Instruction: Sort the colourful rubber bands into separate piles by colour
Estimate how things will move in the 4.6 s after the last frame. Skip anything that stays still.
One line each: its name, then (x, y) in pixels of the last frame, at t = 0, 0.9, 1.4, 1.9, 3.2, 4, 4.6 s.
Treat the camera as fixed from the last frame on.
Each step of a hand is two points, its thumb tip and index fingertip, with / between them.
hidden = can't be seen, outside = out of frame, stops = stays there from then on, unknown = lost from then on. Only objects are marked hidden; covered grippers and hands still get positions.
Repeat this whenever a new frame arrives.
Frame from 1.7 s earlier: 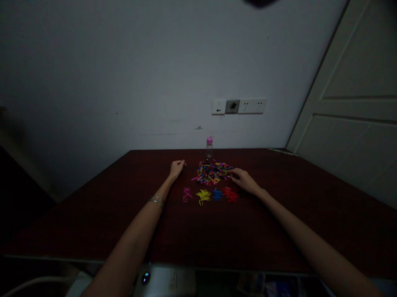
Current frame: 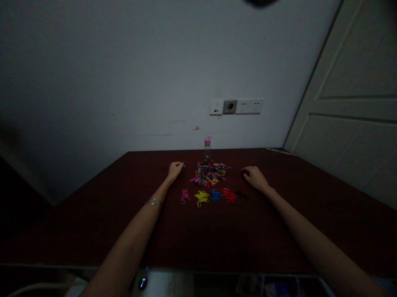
pink rubber band: (192, 180) (190, 180) (191, 181) (182, 187) hidden hidden hidden
left hand: (183, 164)/(185, 168) (188, 179)/(189, 179) (188, 182)/(190, 181) (179, 185)/(182, 184) (177, 162)/(179, 166) stops
right hand: (245, 175)/(241, 172) (244, 175)/(241, 171) (244, 175)/(241, 171) (244, 175)/(241, 171) (244, 175)/(240, 171) (226, 181)/(226, 180) (224, 179)/(225, 181)

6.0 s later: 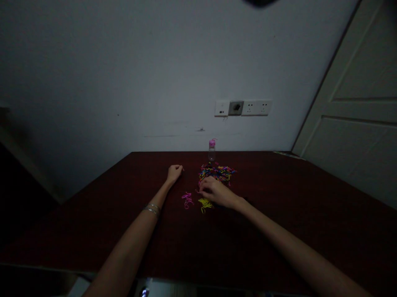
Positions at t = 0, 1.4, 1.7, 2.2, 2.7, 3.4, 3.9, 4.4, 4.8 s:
yellow rubber band: hidden hidden hidden (200, 177) (199, 177) (206, 190) hidden hidden hidden
left hand: (182, 167)/(183, 171) (191, 173)/(190, 175) (198, 175)/(196, 176) (198, 177)/(198, 178) (197, 177)/(196, 178) (207, 190)/(203, 189) (196, 166)/(195, 172) stops
right hand: (201, 193)/(201, 195) (244, 179)/(241, 176) (245, 180)/(241, 176) (245, 180)/(241, 177) (245, 181)/(242, 177) (245, 180)/(241, 177) (230, 185)/(231, 184) (232, 185)/(231, 186) (236, 182)/(235, 184)

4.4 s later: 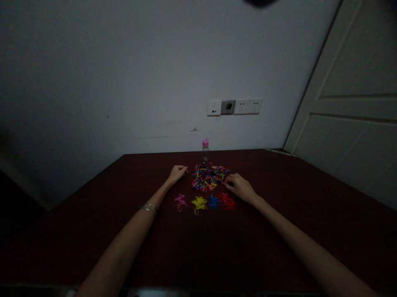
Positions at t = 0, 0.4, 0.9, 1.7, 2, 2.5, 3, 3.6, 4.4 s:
pink rubber band: (224, 183) (227, 181) (201, 192) (189, 208) stops
blue rubber band: hidden hidden hidden hidden hidden (192, 174) (192, 172) (211, 196) hidden
left hand: (187, 167)/(187, 173) (187, 167)/(187, 173) (187, 168)/(187, 174) (186, 169)/(186, 174) (187, 172)/(188, 174) (192, 176)/(193, 175) (191, 173)/(192, 173) (209, 199)/(210, 199) (171, 165)/(173, 169)
right hand: (226, 184)/(225, 185) (229, 182)/(228, 183) (202, 192)/(201, 193) (232, 175)/(228, 174) (239, 179)/(236, 175) stops

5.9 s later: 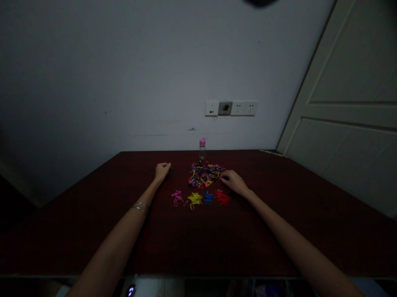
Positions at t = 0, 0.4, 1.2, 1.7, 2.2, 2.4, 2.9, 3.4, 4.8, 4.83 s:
black rubber band: hidden (222, 177) (233, 188) hidden hidden hidden hidden hidden hidden hidden
left hand: (170, 164)/(171, 168) (171, 164)/(171, 168) (171, 164)/(172, 169) (175, 168)/(174, 171) (181, 171)/(179, 172) (187, 174)/(186, 174) (191, 173)/(190, 172) (183, 171)/(184, 172) (180, 197)/(181, 203) (180, 195)/(181, 201)

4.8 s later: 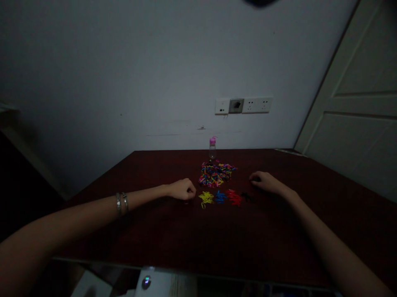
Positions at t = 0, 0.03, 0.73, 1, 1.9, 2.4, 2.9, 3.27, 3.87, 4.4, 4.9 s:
black rubber band: hidden hidden hidden (229, 180) (242, 184) hidden hidden hidden hidden hidden hidden
left hand: (191, 195)/(192, 201) (191, 193)/(192, 199) (192, 168)/(193, 170) (189, 164)/(192, 166) (189, 164)/(191, 166) (189, 164)/(192, 165) (191, 166)/(192, 165) (192, 168)/(194, 167) (199, 172)/(200, 172) stops
right hand: (253, 182)/(250, 182) (253, 182)/(250, 182) (241, 180)/(237, 179) (232, 183)/(230, 180) (243, 181)/(243, 183) (248, 187)/(246, 188) (247, 183)/(245, 185) stops

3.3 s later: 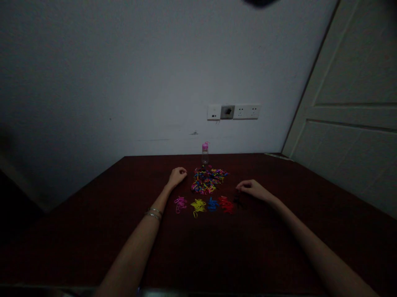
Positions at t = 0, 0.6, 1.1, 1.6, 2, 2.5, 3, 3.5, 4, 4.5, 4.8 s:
yellow rubber band: hidden hidden (195, 177) (195, 176) (194, 175) (196, 197) hidden hidden hidden hidden hidden
black rubber band: hidden hidden hidden hidden hidden hidden hidden hidden hidden (218, 182) (229, 182)
left hand: (185, 174)/(187, 173) (192, 178)/(194, 178) (193, 178)/(194, 178) (192, 177)/(193, 178) (191, 176)/(192, 177) (194, 200)/(193, 199) (192, 178)/(193, 180) (184, 168)/(184, 174) (184, 169)/(184, 176) stops
right hand: (239, 189)/(237, 191) (239, 189)/(237, 191) (239, 188)/(237, 190) (239, 189)/(237, 191) (240, 189)/(237, 191) (239, 189)/(237, 190) (240, 189)/(238, 191) (239, 189)/(237, 190) (224, 189)/(218, 184) (223, 188)/(215, 183) (233, 186)/(227, 181)

